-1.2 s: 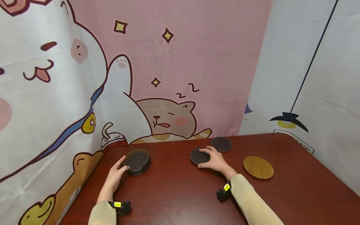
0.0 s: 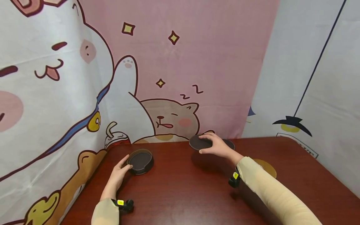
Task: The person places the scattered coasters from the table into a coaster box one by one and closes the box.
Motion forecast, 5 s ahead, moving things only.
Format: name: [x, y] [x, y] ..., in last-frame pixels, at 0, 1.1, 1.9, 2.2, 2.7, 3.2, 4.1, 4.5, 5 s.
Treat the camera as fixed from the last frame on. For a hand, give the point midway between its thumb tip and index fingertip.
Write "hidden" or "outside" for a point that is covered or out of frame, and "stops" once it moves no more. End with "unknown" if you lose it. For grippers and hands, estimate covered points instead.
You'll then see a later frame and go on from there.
dark round coaster: [200, 142] [181, 147] [153, 156] [149, 157] [139, 157] stops
right hand: [204, 145] [184, 149] [156, 158] [151, 158] [152, 158] [154, 161] [199, 152] [224, 139] [229, 140]

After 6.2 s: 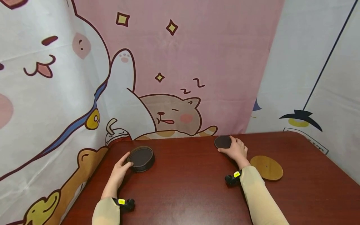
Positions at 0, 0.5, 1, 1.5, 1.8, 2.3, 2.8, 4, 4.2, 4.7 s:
dark round coaster: [224, 142] [224, 142] [223, 142] [222, 143] [218, 142] [213, 139] [200, 137] [161, 147] [156, 150] [146, 156]
right hand: [229, 143] [229, 144] [228, 144] [227, 144] [222, 144] [217, 141] [203, 139] [164, 149] [158, 153] [148, 156]

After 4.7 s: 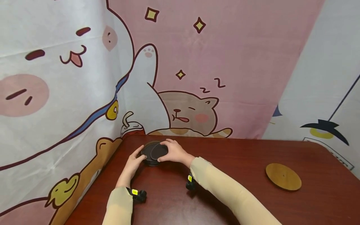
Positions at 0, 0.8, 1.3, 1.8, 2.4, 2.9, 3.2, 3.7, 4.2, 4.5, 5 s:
round wooden lid: [283, 177] [283, 177] [283, 177] [283, 177] [284, 177] [284, 177] [282, 176] [264, 169] [238, 165] [223, 164] [201, 161]
right hand: [163, 152] [168, 156] [214, 157] [258, 158] [279, 174] [280, 177] [279, 176] [263, 169] [237, 165] [222, 165] [201, 162]

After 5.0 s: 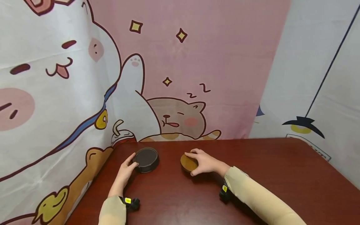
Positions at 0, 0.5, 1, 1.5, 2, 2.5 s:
round wooden lid: [191, 162] [171, 157] [156, 157] [149, 155] [143, 155] [144, 155]
right hand: [192, 164] [171, 158] [157, 158] [150, 156] [145, 155] [152, 157]

